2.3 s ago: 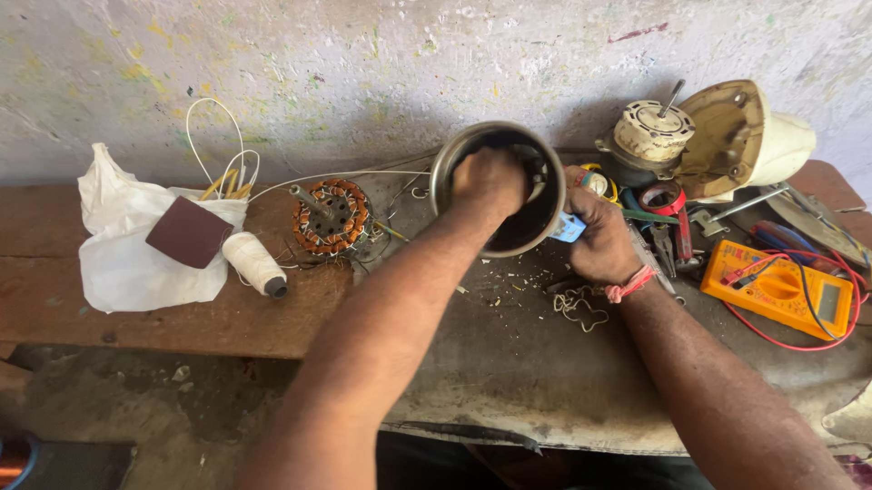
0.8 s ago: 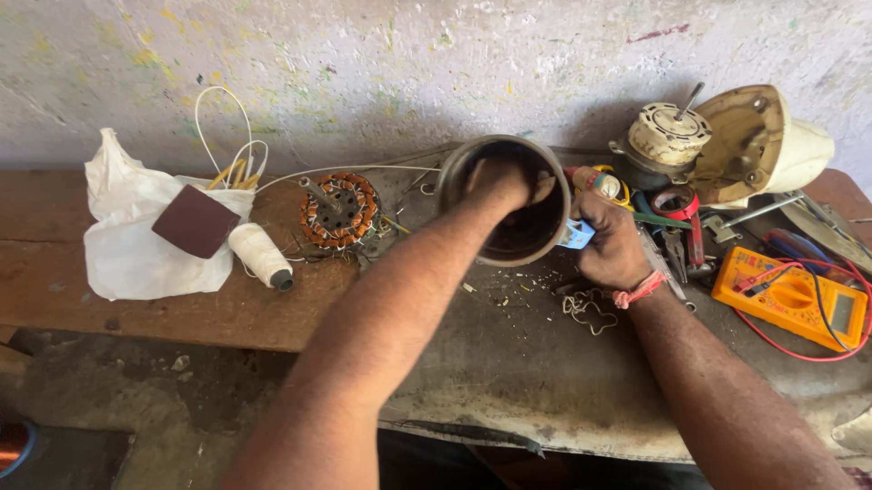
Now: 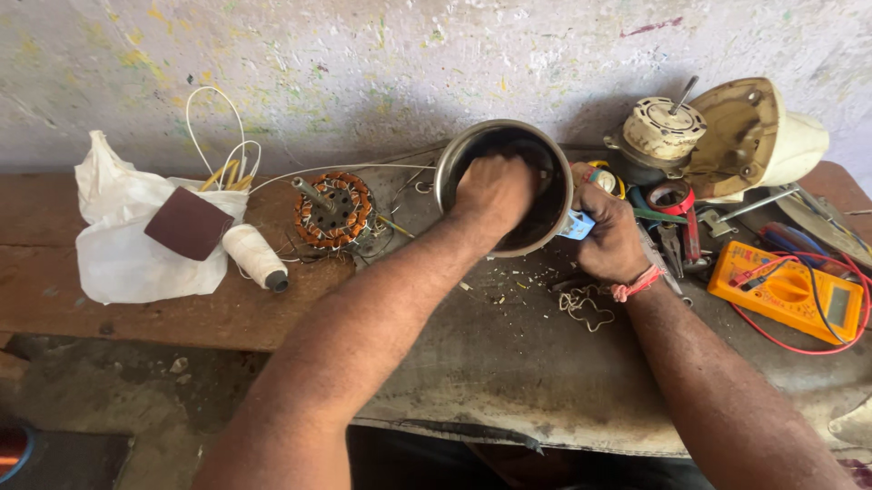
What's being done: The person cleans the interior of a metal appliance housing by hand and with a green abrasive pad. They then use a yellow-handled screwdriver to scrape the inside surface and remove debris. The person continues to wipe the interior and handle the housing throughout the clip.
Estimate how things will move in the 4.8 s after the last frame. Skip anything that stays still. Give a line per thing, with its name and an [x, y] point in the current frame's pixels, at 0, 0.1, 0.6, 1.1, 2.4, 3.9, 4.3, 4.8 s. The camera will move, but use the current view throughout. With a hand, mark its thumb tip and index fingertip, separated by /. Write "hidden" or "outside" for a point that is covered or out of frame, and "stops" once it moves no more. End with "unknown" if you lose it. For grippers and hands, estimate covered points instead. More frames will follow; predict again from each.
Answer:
steel mixer jar with blue handle: [503, 188] [507, 184] [504, 197] [506, 192] [497, 199] [534, 150] [525, 175] [521, 184]
metal mixer blade: hidden hidden hidden hidden hidden [517, 168] [493, 170] hidden
left hand: [517, 184]/[511, 187] [512, 180]/[520, 158] [522, 188]/[517, 182] [515, 203]/[516, 195] [523, 170]/[520, 174] [386, 116]/[392, 110] [460, 137]/[491, 137] [437, 152]/[472, 139]
right hand: [559, 223]/[565, 217] [573, 225]/[559, 208] [573, 227]/[575, 223] [568, 225]/[572, 218] [582, 231]/[573, 220] [592, 207]/[590, 173] [589, 220]/[587, 166] [532, 207]/[523, 180]

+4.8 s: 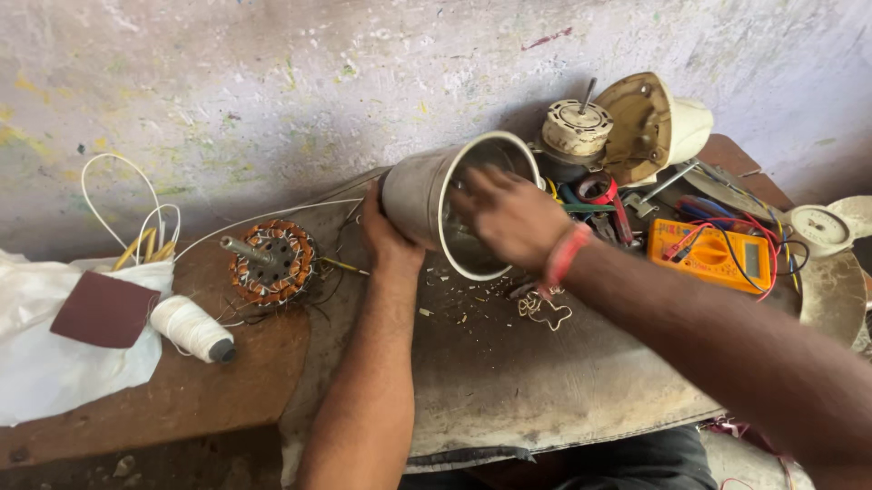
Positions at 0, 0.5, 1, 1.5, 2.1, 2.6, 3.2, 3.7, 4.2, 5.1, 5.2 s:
steel mixer jar with blue handle: [456, 201] [463, 211] [460, 218] [465, 220] [469, 222] [468, 221] [466, 220] [472, 227] [476, 231] [470, 234] [474, 238]
left hand: [369, 184]/[402, 166] [377, 191]/[402, 176] [379, 192]/[405, 180] [384, 191]/[410, 178] [385, 190]/[417, 174] [387, 188]/[420, 173] [385, 189]/[418, 172] [386, 186]/[406, 180] [384, 187]/[408, 178] stops
right hand: [472, 222]/[460, 198] [434, 230]/[426, 207] [442, 227]/[441, 214] [433, 234]/[426, 207] [447, 224]/[435, 208] [441, 227]/[430, 200] [466, 228]/[472, 227] [472, 201]/[438, 201] [455, 205]/[423, 203] [458, 206]/[431, 198] [456, 206]/[430, 199]

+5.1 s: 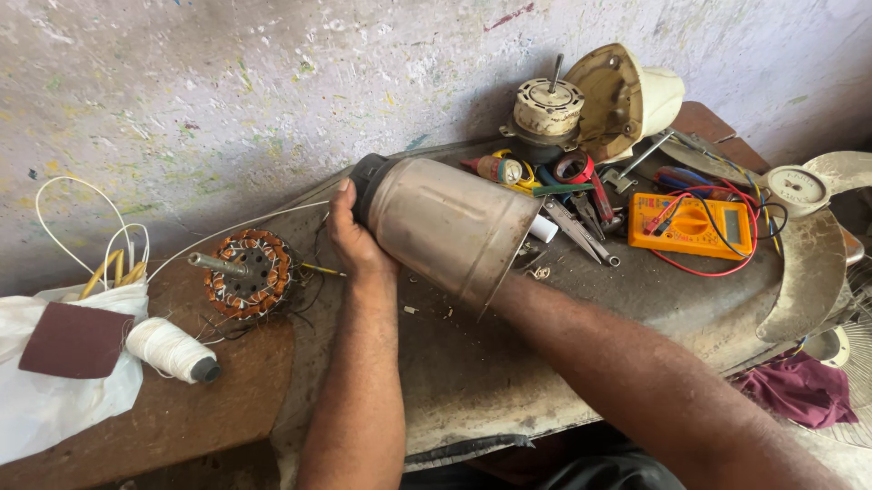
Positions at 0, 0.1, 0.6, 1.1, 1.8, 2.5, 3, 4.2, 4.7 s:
steel mixer jar with blue handle: [446, 223] [450, 227] [447, 229] [452, 232] [352, 165] [383, 194] [376, 189] [408, 207] [405, 217]
left hand: [339, 187]/[373, 171] [340, 186]/[370, 171] [339, 188]/[377, 171] [347, 185]/[379, 169] [264, 216]/[290, 182] [284, 201]/[321, 168] [277, 207]/[313, 168] [292, 192]/[323, 182] [352, 180]/[373, 149]
right hand: [432, 194]/[402, 189] [430, 195]/[402, 190] [426, 197]/[404, 194] [424, 197]/[408, 194] [484, 217]/[500, 187] [489, 214]/[501, 188] [492, 223]/[501, 190] [481, 229]/[472, 198] [476, 241]/[471, 204]

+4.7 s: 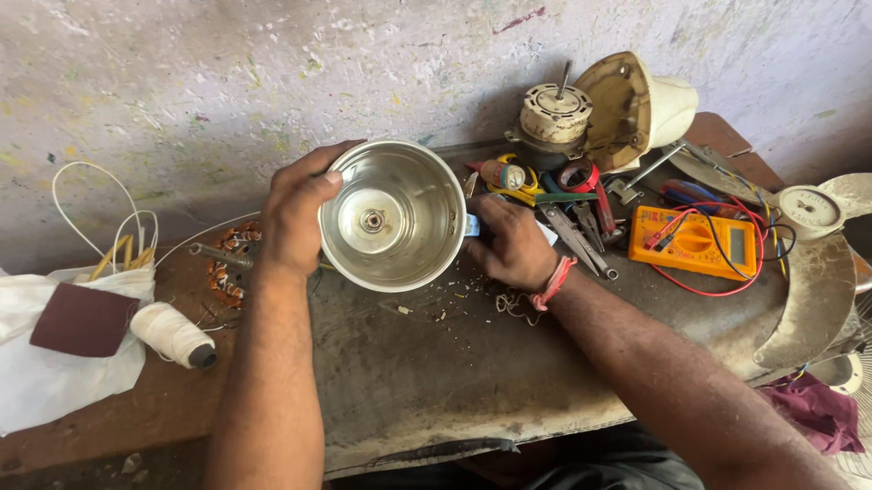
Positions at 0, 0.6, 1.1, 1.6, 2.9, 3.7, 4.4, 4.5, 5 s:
steel mixer jar with blue handle: [391, 216] [399, 235] [417, 219] stops
thin green scraper strip: [565, 197] [530, 201] [427, 236] hidden hidden hidden hidden hidden [381, 191]
left hand: [335, 178]/[361, 148] [366, 185]/[396, 166] [397, 161]/[421, 150] [403, 153]/[425, 149] [406, 158]/[424, 152] [399, 160]/[419, 153] stops
right hand: [463, 243]/[460, 207] [546, 212]/[545, 200] [452, 252]/[441, 237] [414, 240]/[402, 233] [417, 227]/[401, 222] [408, 236]/[390, 230] [416, 231]/[397, 213] [408, 226]/[385, 215] [412, 227]/[390, 213]

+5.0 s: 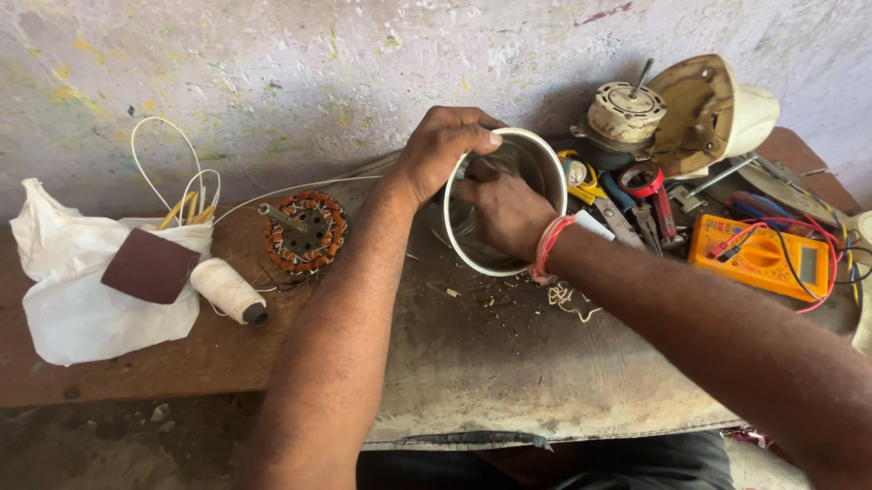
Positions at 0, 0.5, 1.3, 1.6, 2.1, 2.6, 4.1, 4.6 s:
thin green scraper strip: [461, 174] hidden hidden hidden [521, 186] [537, 203] hidden [476, 196]
right hand: [484, 214]/[463, 198] [484, 205]/[467, 192] [473, 227]/[457, 218] [484, 189]/[477, 183] [527, 204]/[540, 199] [542, 218]/[543, 192] [479, 224]/[459, 204] [477, 229]/[461, 213]

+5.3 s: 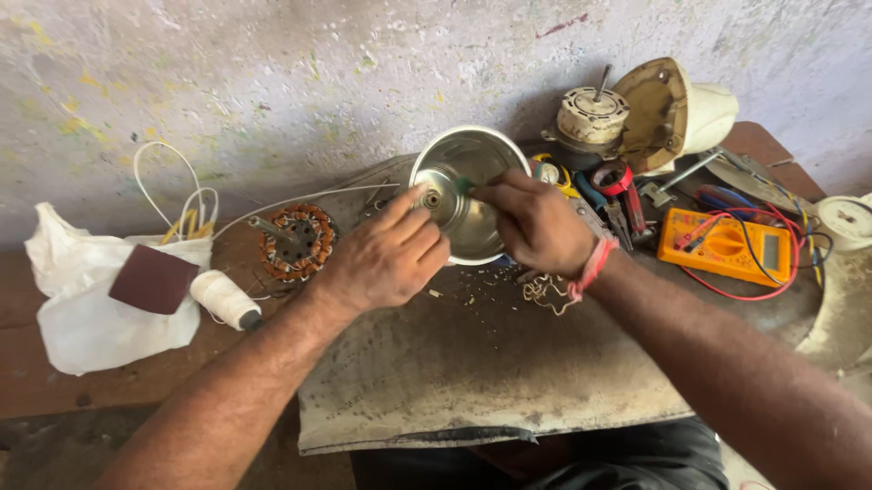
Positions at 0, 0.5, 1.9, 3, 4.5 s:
steel mixer jar with blue handle: [469, 195] [412, 168] [407, 176] [402, 162] [409, 160]
thin green scraper strip: [466, 188] [547, 175] hidden [432, 147] [449, 137]
left hand: [456, 257]/[444, 240] [320, 131]/[337, 147] [468, 188]/[432, 125] [456, 197]/[425, 118] [459, 196]/[438, 119]
right hand: [506, 214]/[473, 192] [550, 189]/[539, 173] [467, 194]/[447, 147] [455, 194]/[436, 157] [489, 163]/[478, 148]

